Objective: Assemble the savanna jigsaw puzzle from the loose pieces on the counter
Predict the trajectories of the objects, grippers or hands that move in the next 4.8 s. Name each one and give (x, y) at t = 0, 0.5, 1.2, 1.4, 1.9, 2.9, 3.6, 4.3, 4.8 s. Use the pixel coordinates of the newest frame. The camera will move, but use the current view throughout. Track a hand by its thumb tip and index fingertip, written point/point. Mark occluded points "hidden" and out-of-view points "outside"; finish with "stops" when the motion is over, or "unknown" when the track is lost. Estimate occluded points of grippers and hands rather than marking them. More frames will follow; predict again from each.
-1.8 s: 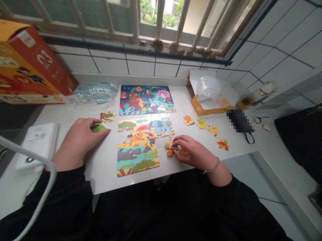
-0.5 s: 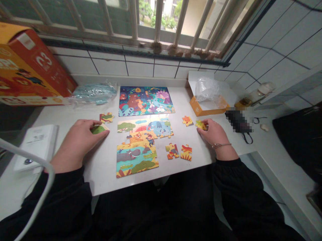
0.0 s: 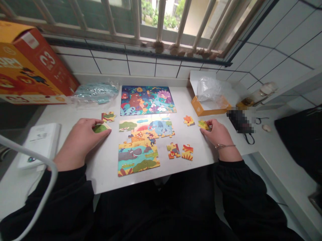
green treetop puzzle piece: (100, 128) (101, 128) (101, 128) (101, 129) (105, 128) (114, 133) (139, 135) (173, 123) (173, 121)
yellow-green grass puzzle piece: (203, 125) (203, 125) (158, 160) (168, 154) (164, 158) stops
left hand: (109, 130)/(102, 123) (109, 130)/(102, 124) (109, 130)/(103, 124) (110, 130)/(103, 124) (113, 131)/(108, 122) (121, 138)/(117, 126) (141, 136)/(132, 136) (140, 133)/(139, 129) (139, 136)/(139, 133)
right hand: (201, 129)/(206, 125) (202, 129)/(205, 123) (158, 170)/(157, 158) (168, 161)/(168, 151) (163, 164)/(162, 158) (162, 167)/(157, 161) (153, 156)/(152, 142) (172, 127)/(170, 121) (176, 126)/(171, 121)

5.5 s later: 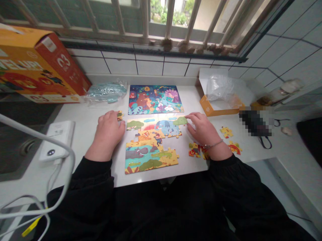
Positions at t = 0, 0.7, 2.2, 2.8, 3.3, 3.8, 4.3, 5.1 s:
tree branches puzzle piece: (119, 116) (119, 123) (154, 158) (183, 130) (185, 130) (184, 130) stops
left hand: (123, 121)/(120, 113) (123, 123)/(113, 122) (154, 149)/(158, 137) (152, 142)/(153, 138) (152, 143)/(152, 141) stops
right hand: (189, 124)/(184, 118) (221, 143)/(218, 140) (150, 168)/(149, 150) (185, 129)/(186, 125) (189, 127)/(188, 123) (183, 126)/(179, 124) (182, 132)/(187, 126) (191, 133)/(181, 132)

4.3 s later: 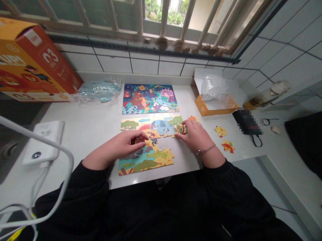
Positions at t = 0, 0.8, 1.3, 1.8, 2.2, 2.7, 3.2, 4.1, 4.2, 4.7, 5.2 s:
orange lion cub puzzle piece: (193, 119) (193, 119) (193, 119) (193, 121) (194, 122) (176, 151) (155, 158) stops
tree trunk and cub face puzzle piece: (199, 143) (199, 143) (199, 143) (199, 143) (199, 143) (199, 143) (199, 143) (184, 142) (184, 141) stops
left hand: (147, 144)/(147, 143) (147, 144)/(147, 143) (146, 142)/(145, 143) (143, 136)/(141, 138) stops
right hand: (177, 132)/(182, 125) (187, 133)/(177, 132) (185, 135)/(175, 132) (192, 125)/(195, 117) (194, 126)/(196, 118) (176, 156)/(177, 151) (156, 163)/(159, 157) (191, 147)/(183, 139) (191, 146)/(182, 139) (185, 146)/(180, 136) (184, 146)/(180, 136)

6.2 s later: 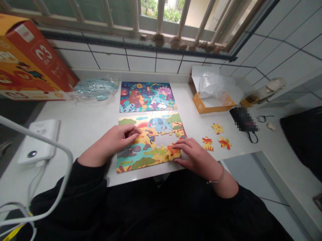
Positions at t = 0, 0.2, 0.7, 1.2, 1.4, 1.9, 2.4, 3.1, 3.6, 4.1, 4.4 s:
orange lion cub puzzle piece: (174, 151) (184, 149) stops
red grass corner puzzle piece: (208, 144) (208, 144) (208, 144) (208, 144) (208, 144) (207, 144) (206, 144) (202, 144) (202, 143) (193, 143) (174, 147)
left hand: (140, 136)/(138, 138) (140, 136)/(138, 138) (140, 136)/(138, 137) (140, 136)/(137, 138) (140, 135)/(137, 138) (96, 113)/(98, 111) (121, 125)/(118, 124) (140, 138)/(143, 126) (145, 147)/(152, 141) (145, 148)/(150, 152) (144, 141)/(146, 144)
right hand: (175, 160)/(171, 149) (187, 155)/(183, 146) (189, 156)/(183, 151) (193, 151)/(190, 145) (206, 149)/(205, 138) (211, 149)/(208, 139) (208, 150)/(206, 142) (204, 149)/(203, 142) (203, 148)/(201, 140) (196, 149)/(198, 134) (176, 152)/(173, 144)

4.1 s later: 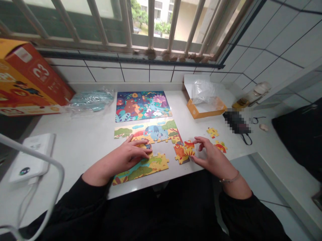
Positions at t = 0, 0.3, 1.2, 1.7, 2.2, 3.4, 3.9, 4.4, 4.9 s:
red grass corner puzzle piece: (189, 149) (171, 155) (177, 158) (175, 160) stops
red lion mane puzzle piece: (221, 147) (221, 147) (221, 147) (221, 147) (221, 147) (189, 147) (167, 148) stops
left hand: (142, 157)/(147, 161) (141, 150)/(143, 152) (138, 149)/(140, 151) stops
right hand: (193, 155)/(194, 139) (174, 159)/(170, 151) (180, 164)/(175, 159) (177, 164)/(172, 163) (182, 161)/(178, 158) (192, 150)/(189, 145) (170, 150)/(165, 150) (176, 155)/(169, 147) (208, 136)/(210, 130)

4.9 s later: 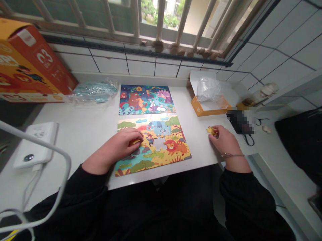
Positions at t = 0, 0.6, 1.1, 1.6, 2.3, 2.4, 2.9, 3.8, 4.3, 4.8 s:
yellow puzzle piece: (211, 131) (160, 143) (159, 143) hidden hidden hidden hidden (157, 145) stops
black device with strap: (241, 121) (241, 121) (241, 121) (241, 121) (241, 121) (241, 121) (238, 119) (234, 115) (240, 122) (247, 119)
left hand: (140, 142)/(141, 144) (140, 142)/(141, 144) (140, 143)/(142, 145) (142, 151)/(140, 138) (124, 147)/(116, 133) (118, 148)/(111, 135) (120, 163)/(115, 147) unknown
right hand: (210, 135)/(212, 128) (166, 150)/(159, 150) (163, 149)/(158, 148) (152, 162)/(152, 144) (149, 165)/(149, 144) (149, 165)/(149, 144) (147, 165)/(149, 143) (228, 120)/(247, 111) (236, 120)/(254, 111) (203, 106)/(204, 99)

